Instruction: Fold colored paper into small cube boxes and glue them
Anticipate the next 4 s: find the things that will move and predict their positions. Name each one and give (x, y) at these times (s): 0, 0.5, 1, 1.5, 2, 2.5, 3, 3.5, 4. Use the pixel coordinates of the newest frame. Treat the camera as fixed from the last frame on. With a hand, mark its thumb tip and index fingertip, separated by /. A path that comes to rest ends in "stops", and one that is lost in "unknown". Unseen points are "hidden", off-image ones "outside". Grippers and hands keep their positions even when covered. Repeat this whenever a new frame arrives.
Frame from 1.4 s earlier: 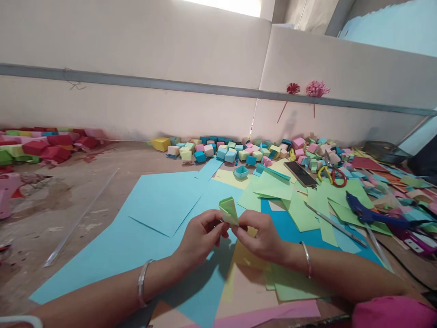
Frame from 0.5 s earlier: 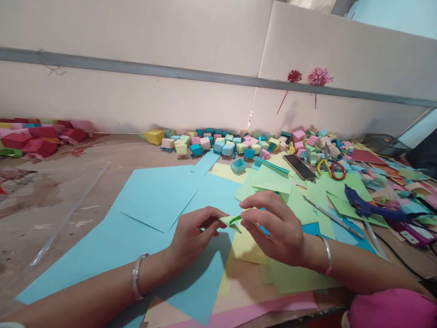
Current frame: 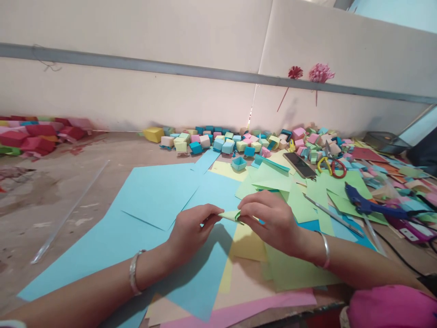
folded light green paper: (230, 216) (230, 213) (232, 216) (230, 211) (231, 218) (230, 226) (231, 214) (230, 225) (230, 221)
left hand: (216, 215)/(223, 214) (216, 215)/(221, 218) (222, 219)/(221, 220) (222, 218)/(222, 223) (226, 224)/(231, 227) (232, 226)/(231, 230) (228, 225)/(224, 214) (221, 229)/(224, 235) (219, 241)/(221, 244)
right hand: (244, 213)/(242, 221) (247, 210)/(244, 218) (247, 210)/(247, 217) (236, 225)/(238, 205) (239, 217)/(238, 221) (236, 226)/(237, 233) (240, 200)/(240, 199) (239, 208)/(239, 213) (243, 209)/(245, 219)

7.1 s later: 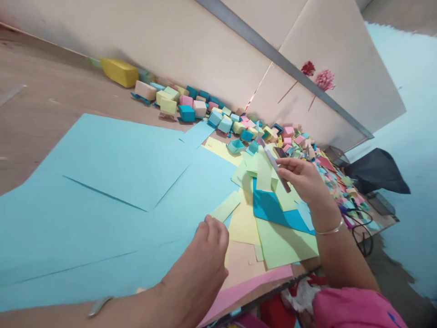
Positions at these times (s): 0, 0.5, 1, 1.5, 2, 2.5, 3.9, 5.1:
silver craft knife: (274, 165) (259, 181) (249, 210) (256, 210) (257, 208) (320, 159) (229, 189) (211, 214)
light green paper strip: (265, 169) (249, 182) (236, 211) (243, 208) (239, 219) (274, 173) stops
left hand: (221, 271)/(216, 255) (226, 267)/(225, 232) (223, 268)/(233, 235) (222, 264)/(237, 233) (224, 269)/(237, 250) (227, 268)/(227, 230) (225, 267)/(226, 241) (221, 269)/(227, 237)
right hand: (278, 169)/(274, 164) (260, 187)/(257, 185) (253, 214)/(248, 213) (260, 213)/(247, 212) (257, 212)/(253, 216) (317, 170)/(315, 170) (238, 200)/(236, 202) (228, 218)/(230, 225)

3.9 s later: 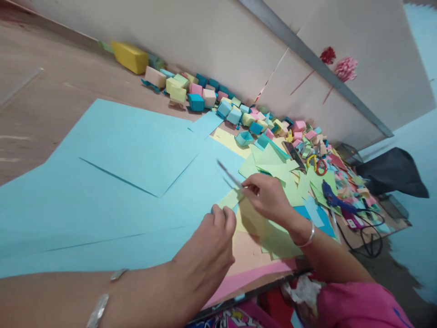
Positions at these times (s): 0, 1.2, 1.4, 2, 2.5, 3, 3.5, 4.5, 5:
folded light green paper: (229, 200) (232, 197) (230, 200) (233, 198) (226, 187) (232, 194) (227, 192) (228, 197) (228, 191)
silver craft knife: (236, 180) (217, 204) (238, 182) (258, 173) (266, 176) (287, 178) stops
left hand: (229, 255)/(231, 231) (225, 256)/(232, 227) (225, 256)/(232, 227) (230, 254)/(228, 237) (227, 205)/(223, 185) (227, 201)/(233, 177) (228, 184)/(228, 172) (227, 182)/(227, 173) (219, 179)/(221, 172)
right hand: (244, 192)/(242, 194) (233, 208)/(235, 215) (246, 189)/(246, 194) (261, 175)/(258, 175) (260, 175)/(254, 173) (246, 182)/(235, 176) (240, 186)/(233, 171) (227, 203)/(232, 165) (245, 189)/(235, 161)

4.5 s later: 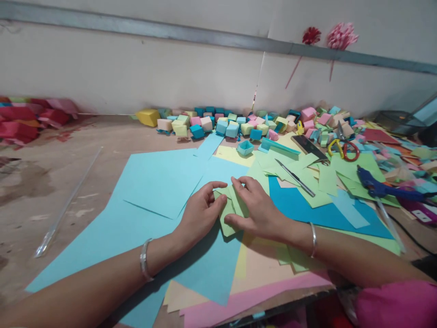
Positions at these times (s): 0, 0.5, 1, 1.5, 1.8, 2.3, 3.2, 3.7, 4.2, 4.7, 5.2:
folded light green paper: (230, 210) (231, 204) (231, 213) (233, 214) (230, 219) (233, 212) stops
left hand: (225, 196)/(227, 187) (219, 194)/(221, 188) (219, 200)/(223, 197) (225, 197)/(225, 196) (222, 199)/(223, 202) (219, 192)/(227, 189) (243, 232)/(244, 219) (241, 229)/(234, 225) (224, 221)/(222, 225) (226, 222)/(222, 228) (225, 226)/(222, 230)
right hand: (230, 216)/(228, 179) (246, 199)/(232, 174) (244, 196)/(239, 193) (245, 198)/(236, 193) (244, 201)/(235, 198) (243, 194)/(239, 191) (242, 196)/(239, 191) (238, 202)/(238, 204) (251, 220)/(254, 225) (248, 220)/(250, 226) (247, 225)/(248, 227)

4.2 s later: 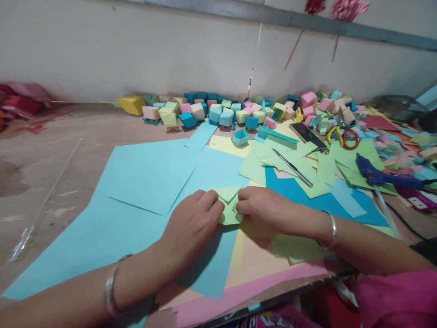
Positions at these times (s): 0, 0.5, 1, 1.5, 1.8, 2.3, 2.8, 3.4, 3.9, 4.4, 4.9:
folded light green paper: (229, 205) (228, 203) (228, 204) (230, 202) (227, 201) (226, 200) (224, 203) (228, 210) (224, 174) (209, 191) (221, 203)
left hand: (218, 215)/(215, 220) (220, 216)/(216, 223) (219, 221)/(216, 224) (219, 206)/(220, 207) (215, 202)/(215, 207) (215, 203)/(218, 189) (215, 205)/(217, 196) (213, 210)/(215, 217) (220, 192)/(221, 175) (220, 195)/(224, 195) (219, 208)/(235, 193)
right hand: (246, 213)/(249, 219) (244, 213)/(245, 220) (242, 219)/(243, 220) (237, 202)/(242, 208) (234, 199)/(240, 203) (235, 199)/(243, 200) (232, 203)/(230, 189) (241, 205)/(246, 212) (243, 183)/(240, 182) (228, 215)/(218, 207) (235, 205)/(227, 206)

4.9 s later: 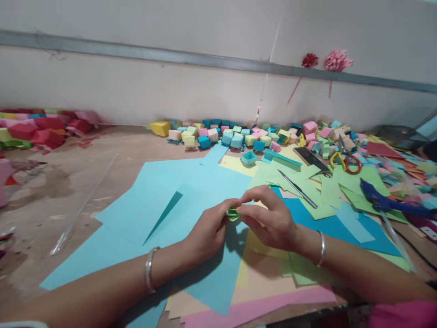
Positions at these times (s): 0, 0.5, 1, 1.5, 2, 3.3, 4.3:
folded light green paper: (233, 214) (234, 208) (238, 211) (240, 214) (237, 220) (239, 222) (239, 227)
left hand: (230, 219)/(245, 207) (229, 215)/(238, 203) (237, 214)/(244, 218) (240, 216)/(248, 221) (240, 215)/(237, 220) (238, 218)/(234, 226) (237, 215)/(236, 223)
right hand: (246, 216)/(239, 216) (243, 208)/(244, 210) (247, 199)/(252, 205) (251, 199)/(256, 208) (246, 211)/(253, 219) (242, 221)/(240, 203) (241, 214)/(243, 224)

